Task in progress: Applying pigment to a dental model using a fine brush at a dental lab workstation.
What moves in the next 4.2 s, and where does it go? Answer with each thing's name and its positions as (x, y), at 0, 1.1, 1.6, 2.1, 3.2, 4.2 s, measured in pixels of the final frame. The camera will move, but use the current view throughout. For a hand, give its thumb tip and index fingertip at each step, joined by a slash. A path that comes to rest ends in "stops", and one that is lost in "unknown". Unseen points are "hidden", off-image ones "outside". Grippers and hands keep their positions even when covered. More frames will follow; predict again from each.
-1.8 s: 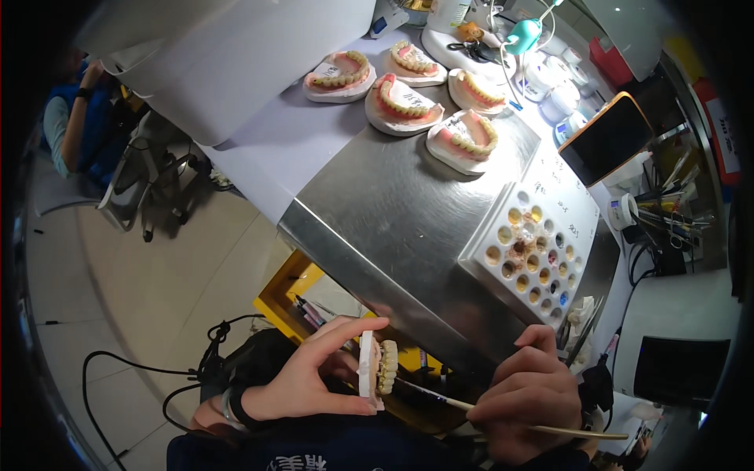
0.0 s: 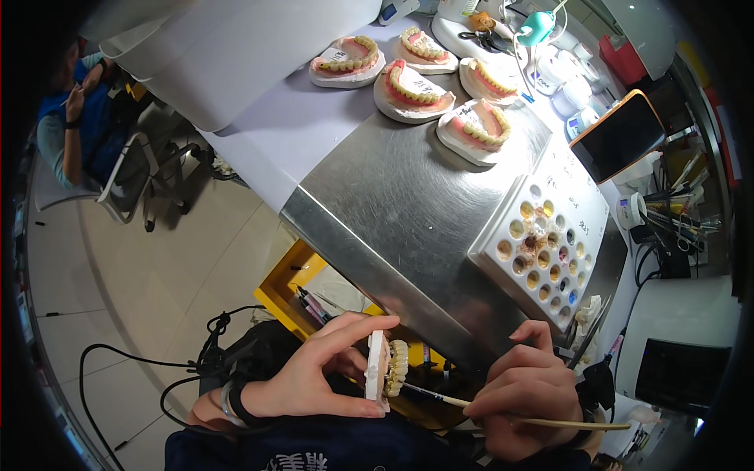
dental model with teeth on white plaster base: (385, 369) (367, 368) (365, 369) (387, 369) hidden (371, 369)
fine brush with wooden handle: (518, 420) (593, 332) (591, 337) (520, 427) (519, 425) (590, 333)
left hand: (381, 411)/(395, 320) (358, 393)/(381, 320) (360, 386)/(379, 316) (377, 402)/(379, 326) unknown
right hand: (484, 409)/(472, 417) (575, 310)/(578, 301) (575, 307)/(577, 302) (490, 418)/(481, 421) (491, 414)/(483, 419) (574, 307)/(576, 301)

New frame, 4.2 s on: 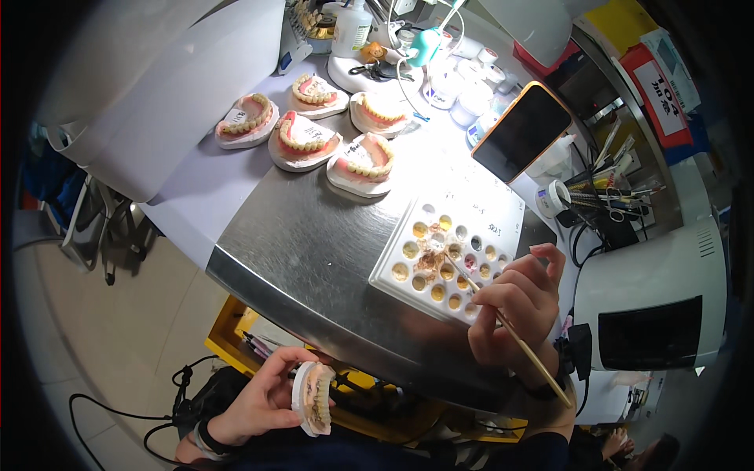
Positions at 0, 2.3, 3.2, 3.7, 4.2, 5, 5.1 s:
fine brush with wooden handle: (511, 331) hidden (505, 341) (502, 336) (442, 433) stops
left hand: (305, 418)/(312, 357) (332, 433)/(320, 367) (310, 432)/(308, 366) (307, 432)/(309, 366) (327, 429)/(320, 371) stops

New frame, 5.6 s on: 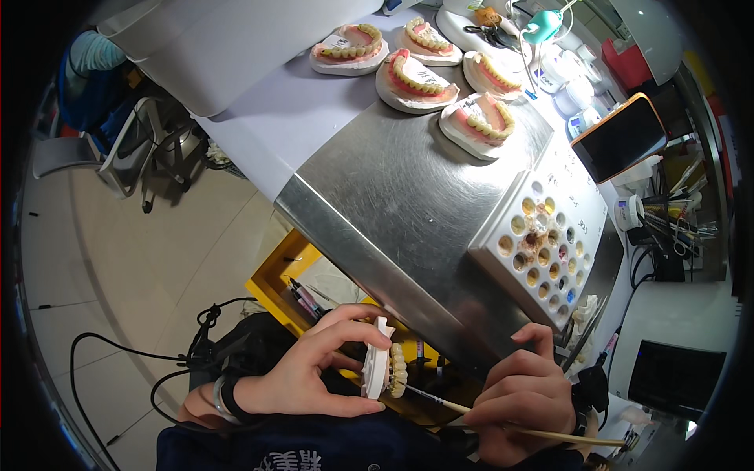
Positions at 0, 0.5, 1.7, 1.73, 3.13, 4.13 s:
dental model with teeth on white plaster base: (382, 364) (379, 364) (376, 368) (376, 365) (379, 368) (363, 367)
fine brush with wooden handle: (514, 427) (514, 426) (602, 360) (592, 363) (514, 426) (566, 351)
left hand: (377, 408)/(388, 344) (375, 409)/(385, 346) (364, 407)/(375, 317) (366, 407)/(375, 317) (373, 410)/(381, 325) (354, 409)/(370, 313)
right hand: (490, 417)/(477, 415) (490, 417)/(477, 415) (572, 334)/(573, 332) (561, 349)/(564, 349) (491, 416)/(476, 418) (557, 320)/(558, 320)

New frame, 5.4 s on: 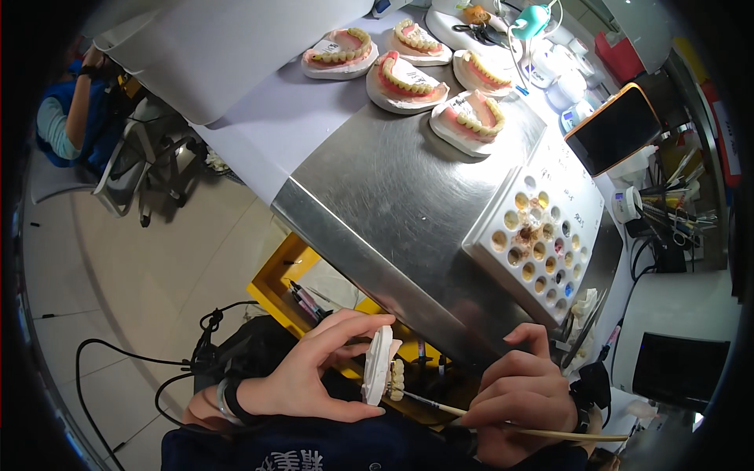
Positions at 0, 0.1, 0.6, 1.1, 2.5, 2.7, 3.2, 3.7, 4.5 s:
dental model with teeth on white plaster base: (383, 369) (385, 370) (384, 371) (384, 373) (367, 369) (367, 368) (365, 364) (370, 365) (383, 373)
fine brush with wooden handle: (514, 429) (516, 430) (522, 421) (520, 417) (636, 331) (640, 345) (583, 337) (583, 374) (518, 412)
left hand: (378, 409)/(391, 318) (379, 410)/(392, 318) (376, 410)/(392, 320) (376, 413)/(394, 327) (355, 412)/(374, 315) (356, 409)/(371, 313) (354, 407)/(373, 314) (363, 410)/(378, 316) (374, 412)/(397, 329)
right hand: (488, 419)/(476, 418) (488, 420)/(476, 419) (488, 410)/(481, 420) (486, 415)/(476, 419) (599, 321)/(602, 321) (605, 324)/(608, 323) (571, 304)/(569, 300) (561, 350)/(561, 349) (498, 403)/(481, 412)

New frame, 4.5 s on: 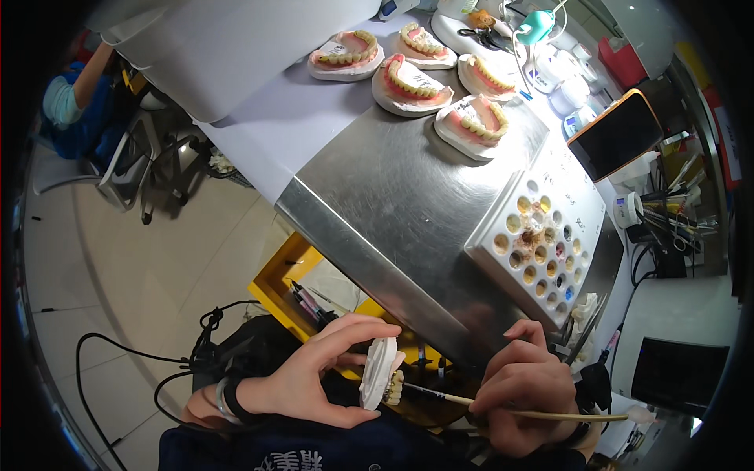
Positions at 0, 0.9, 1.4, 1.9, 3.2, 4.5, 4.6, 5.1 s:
dental model with teeth on white plaster base: (382, 373) (383, 373) (382, 371) hidden (371, 371) stops
fine brush with wooden handle: (516, 413) (516, 407) (515, 417) hidden (642, 348) (599, 326) (597, 326) (597, 334)

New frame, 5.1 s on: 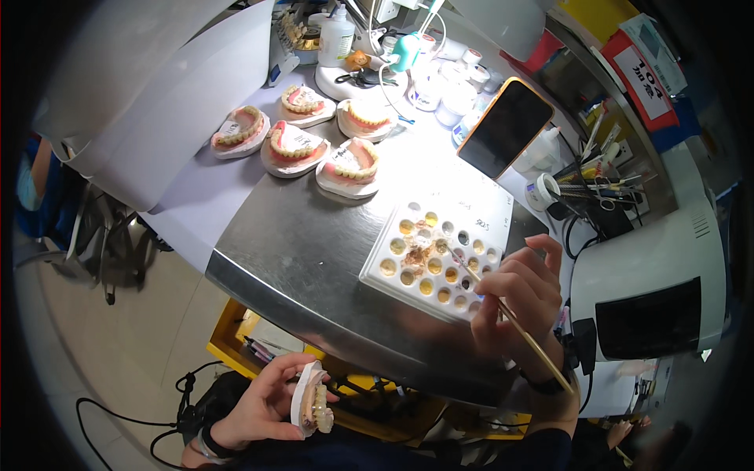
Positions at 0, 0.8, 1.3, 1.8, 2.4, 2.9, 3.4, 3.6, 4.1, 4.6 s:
fine brush with wooden handle: (514, 321) (445, 417) (442, 408) (444, 409) (587, 344) (544, 362) (571, 353) (556, 324) (567, 322) (559, 318)
left hand: (304, 439)/(308, 354) (331, 430)/(316, 353) (329, 431)/(321, 360) (331, 432)/(322, 360) (290, 400)/(323, 362) (274, 372)/(322, 365) (278, 364)/(341, 367) (276, 380)/(331, 371) (278, 373)/(331, 369) (293, 381)/(338, 372)
right hand: (492, 294)/(487, 293) (419, 416)/(406, 423) (421, 411)/(406, 416) (421, 409)/(408, 416) (545, 344)/(549, 341) (530, 339)/(528, 336) (542, 339)/(544, 337) (511, 320)/(514, 322) (519, 319)/(519, 320) (520, 319)/(520, 323)

